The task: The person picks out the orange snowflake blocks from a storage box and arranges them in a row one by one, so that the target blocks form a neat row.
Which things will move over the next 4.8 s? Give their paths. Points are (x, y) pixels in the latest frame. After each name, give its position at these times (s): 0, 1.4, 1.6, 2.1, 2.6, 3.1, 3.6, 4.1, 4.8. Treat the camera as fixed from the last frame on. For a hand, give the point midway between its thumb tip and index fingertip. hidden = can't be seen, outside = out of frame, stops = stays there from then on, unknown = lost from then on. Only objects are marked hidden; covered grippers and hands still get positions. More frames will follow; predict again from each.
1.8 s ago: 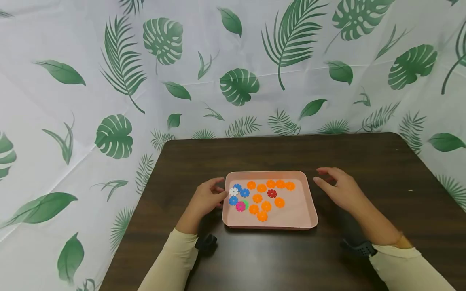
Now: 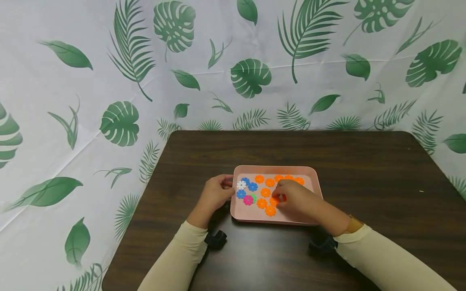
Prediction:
orange snowflake block: (275, 201) (281, 193) (290, 187) (338, 179) (347, 187) stops
right hand: (276, 203) (284, 193) (293, 187) (340, 181) (349, 187) (351, 186) (331, 171) (289, 172) (266, 189)

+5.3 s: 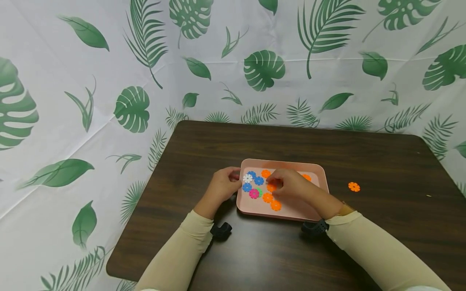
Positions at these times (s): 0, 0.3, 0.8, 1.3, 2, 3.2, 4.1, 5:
orange snowflake block: (272, 188) (271, 188) (272, 189) (274, 188) (292, 175) (369, 186) stops
right hand: (271, 188) (272, 188) (272, 192) (272, 193) (288, 180) (366, 186) (365, 187) (319, 164)

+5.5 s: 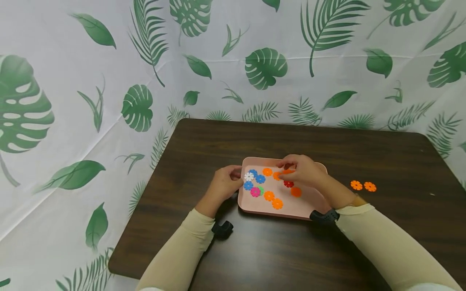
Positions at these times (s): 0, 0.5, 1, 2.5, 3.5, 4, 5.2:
orange snowflake block: (267, 172) (267, 172) (270, 176) (268, 180) (269, 179) (284, 172) (389, 191)
right hand: (281, 172) (270, 173) (271, 177) (268, 182) (270, 181) (286, 175) (391, 192)

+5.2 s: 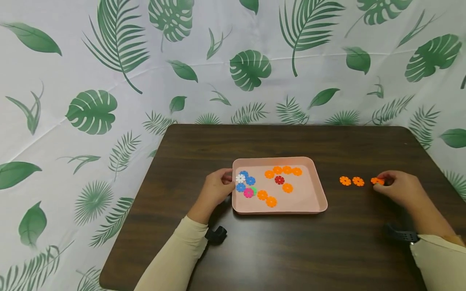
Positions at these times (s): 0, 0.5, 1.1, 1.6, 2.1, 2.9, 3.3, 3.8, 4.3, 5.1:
orange snowflake block: (262, 195) (262, 195) (262, 195) (262, 195) (262, 195) (261, 195) (261, 195) (262, 194) (272, 185) (358, 169)
right hand: (380, 183) (374, 183) (374, 178) (326, 163) (269, 188) (263, 198) (264, 198) (265, 197) (274, 186) (361, 171)

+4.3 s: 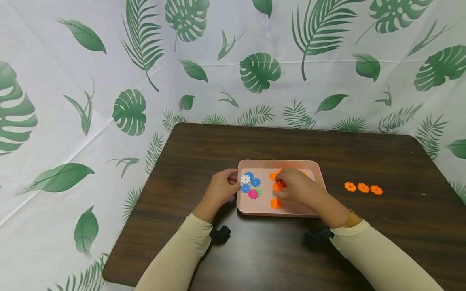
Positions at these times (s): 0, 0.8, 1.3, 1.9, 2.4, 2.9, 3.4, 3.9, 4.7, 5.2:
orange snowflake block: (278, 187) (365, 175) (391, 189) (389, 192) stops
right hand: (279, 188) (367, 177) (395, 192) (392, 195) (392, 195) (386, 180) (305, 179) (277, 205) (277, 206) (281, 200)

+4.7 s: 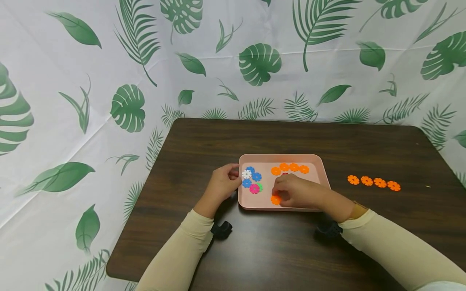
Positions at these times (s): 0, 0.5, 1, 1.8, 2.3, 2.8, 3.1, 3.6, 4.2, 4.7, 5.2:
orange snowflake block: (276, 199) (280, 193) (309, 178) (401, 180) (410, 187) (408, 188) stops
right hand: (278, 200) (283, 194) (313, 180) (405, 184) (415, 190) (414, 190) (416, 189) (376, 162) (290, 163) (278, 171) (276, 169)

